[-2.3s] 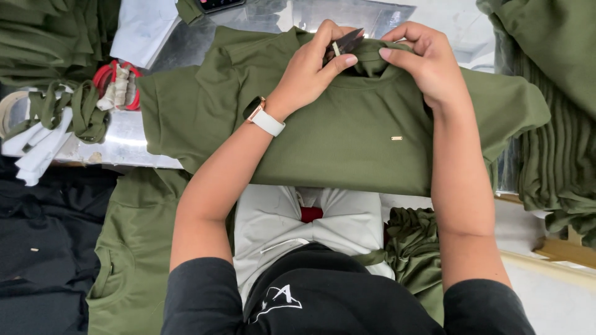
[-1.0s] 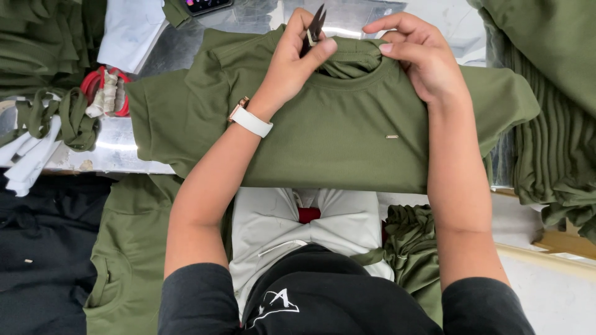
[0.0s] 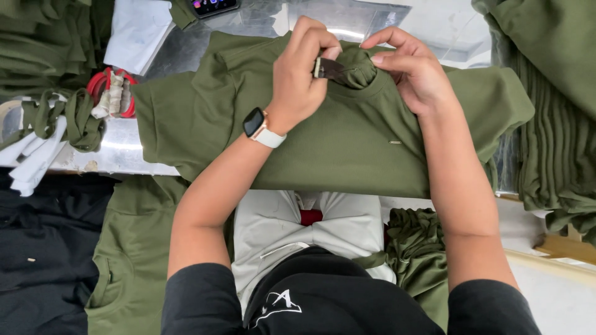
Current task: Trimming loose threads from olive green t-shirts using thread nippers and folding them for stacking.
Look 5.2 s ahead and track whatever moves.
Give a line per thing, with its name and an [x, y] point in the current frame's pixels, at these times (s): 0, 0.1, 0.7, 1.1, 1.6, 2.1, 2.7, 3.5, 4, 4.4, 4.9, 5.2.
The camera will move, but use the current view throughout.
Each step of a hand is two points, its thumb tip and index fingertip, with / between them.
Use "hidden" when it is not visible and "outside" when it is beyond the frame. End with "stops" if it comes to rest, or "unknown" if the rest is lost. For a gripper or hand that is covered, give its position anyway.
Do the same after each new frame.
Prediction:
black thread nippers: [330, 70] [332, 72] [336, 64] [350, 80] [345, 75] [322, 53] [344, 86] [335, 72] [340, 87] [313, 70] [324, 43] [351, 60]
left hand: [325, 59]/[335, 54] [334, 55]/[341, 49] [324, 64]/[346, 51] [322, 69]/[337, 67] [320, 78]/[338, 66] [297, 65]/[316, 37] [331, 59]/[330, 65] [338, 66]/[349, 63] [337, 73]/[338, 76] [343, 75]/[323, 88] [340, 52]/[331, 41] [358, 72]/[341, 62]
right hand: [373, 61]/[368, 48] [373, 61]/[367, 47] [352, 67]/[360, 69] [351, 71]/[349, 70] [350, 76]/[352, 79] [348, 79]/[358, 83] [349, 76]/[354, 76] [349, 71]/[353, 71] [351, 73]/[355, 73] [366, 76]/[358, 70] [355, 72]/[357, 49] [373, 59]/[368, 62]

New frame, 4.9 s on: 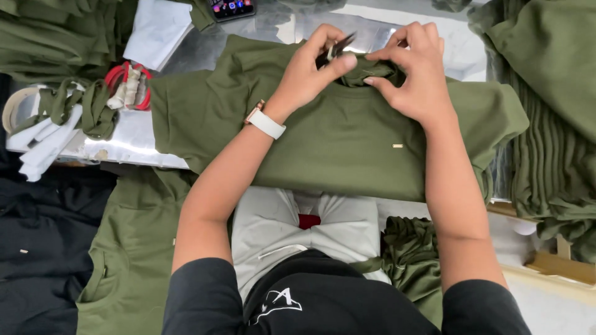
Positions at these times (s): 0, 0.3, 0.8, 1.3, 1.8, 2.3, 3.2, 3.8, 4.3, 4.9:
black thread nippers: [336, 49] [359, 68] [361, 69] [365, 71] [324, 49] [288, 29] [313, 54] [308, 52] [278, 27] [333, 57]
left hand: [352, 58]/[343, 49] [366, 79]/[350, 69] [363, 74]/[347, 73] [372, 75]/[347, 72] [365, 67]/[343, 66] [284, 53]/[281, 30] [302, 77]/[303, 49] [302, 78]/[308, 54] [282, 40]/[278, 19] [348, 62]/[335, 68]
right hand: [363, 78]/[366, 58] [380, 68]/[376, 70] [389, 66]/[390, 75] [388, 64]/[390, 68] [394, 56]/[393, 64] [419, 59]/[406, 49] [351, 59]/[360, 72] [365, 62]/[368, 72] [398, 72]/[409, 61] [398, 65]/[395, 46]

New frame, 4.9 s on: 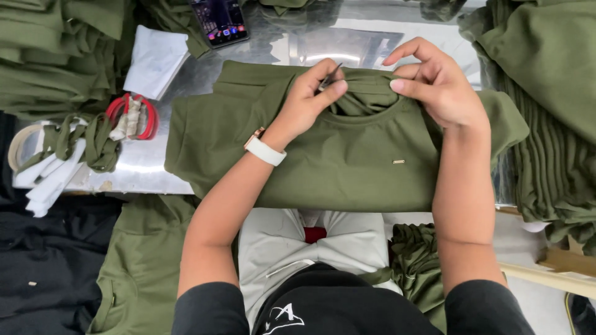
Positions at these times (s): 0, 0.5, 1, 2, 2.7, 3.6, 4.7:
black thread nippers: [330, 78] [325, 85] [321, 87] [338, 85] [352, 96] stops
left hand: [344, 83]/[332, 88] [342, 85]/[331, 95] [340, 85]/[331, 98] [341, 91]/[335, 80] [352, 96]/[339, 91] stops
right hand: [394, 82]/[390, 64] [395, 92]/[395, 77] [376, 114]/[382, 91] [353, 102]/[371, 98] [352, 100]/[373, 102] stops

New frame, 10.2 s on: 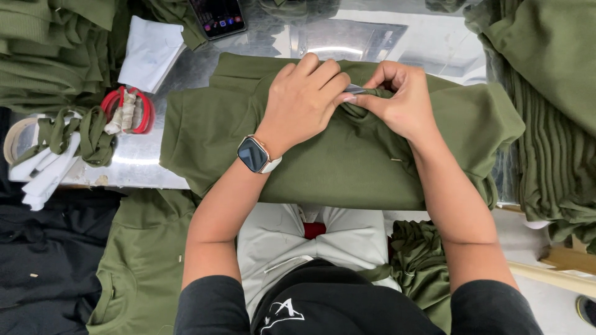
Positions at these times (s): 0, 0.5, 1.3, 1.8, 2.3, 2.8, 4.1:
black thread nippers: [353, 89] [355, 90] [353, 88] [350, 81] [269, 24] [342, 92] [354, 86]
left hand: [348, 86]/[338, 84] [351, 89]/[343, 81] [348, 84]/[338, 82] [349, 80]/[338, 73] [270, 29]/[263, 22] [333, 83]/[353, 79] [356, 90]/[334, 85]
right hand: [349, 95]/[371, 96] [351, 96]/[371, 95] [347, 95]/[372, 97] [351, 93]/[371, 91] [355, 89]/[375, 77] [355, 88]/[368, 86] [356, 90]/[364, 87]

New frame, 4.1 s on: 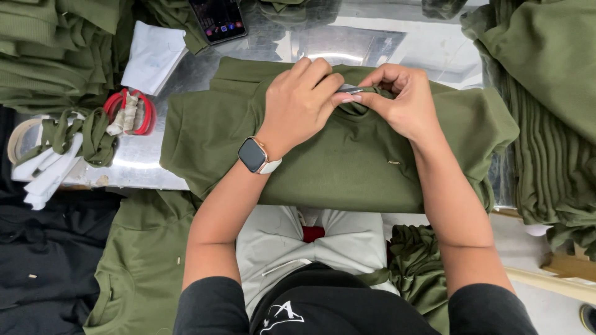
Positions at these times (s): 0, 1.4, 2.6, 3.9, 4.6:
black thread nippers: [350, 89] [348, 89] [347, 88] [373, 105] [356, 86]
olive green t-shirt: [337, 143] [338, 143] [338, 143] [371, 162] [339, 149]
left hand: [352, 92]/[332, 88] [350, 95]/[334, 79] [354, 94]/[336, 80] [377, 112]/[366, 95] [354, 88]/[361, 76]
right hand: [353, 93]/[361, 90] [351, 97]/[359, 94] [351, 97]/[357, 91] [380, 127]/[393, 104] [392, 142]/[403, 109]

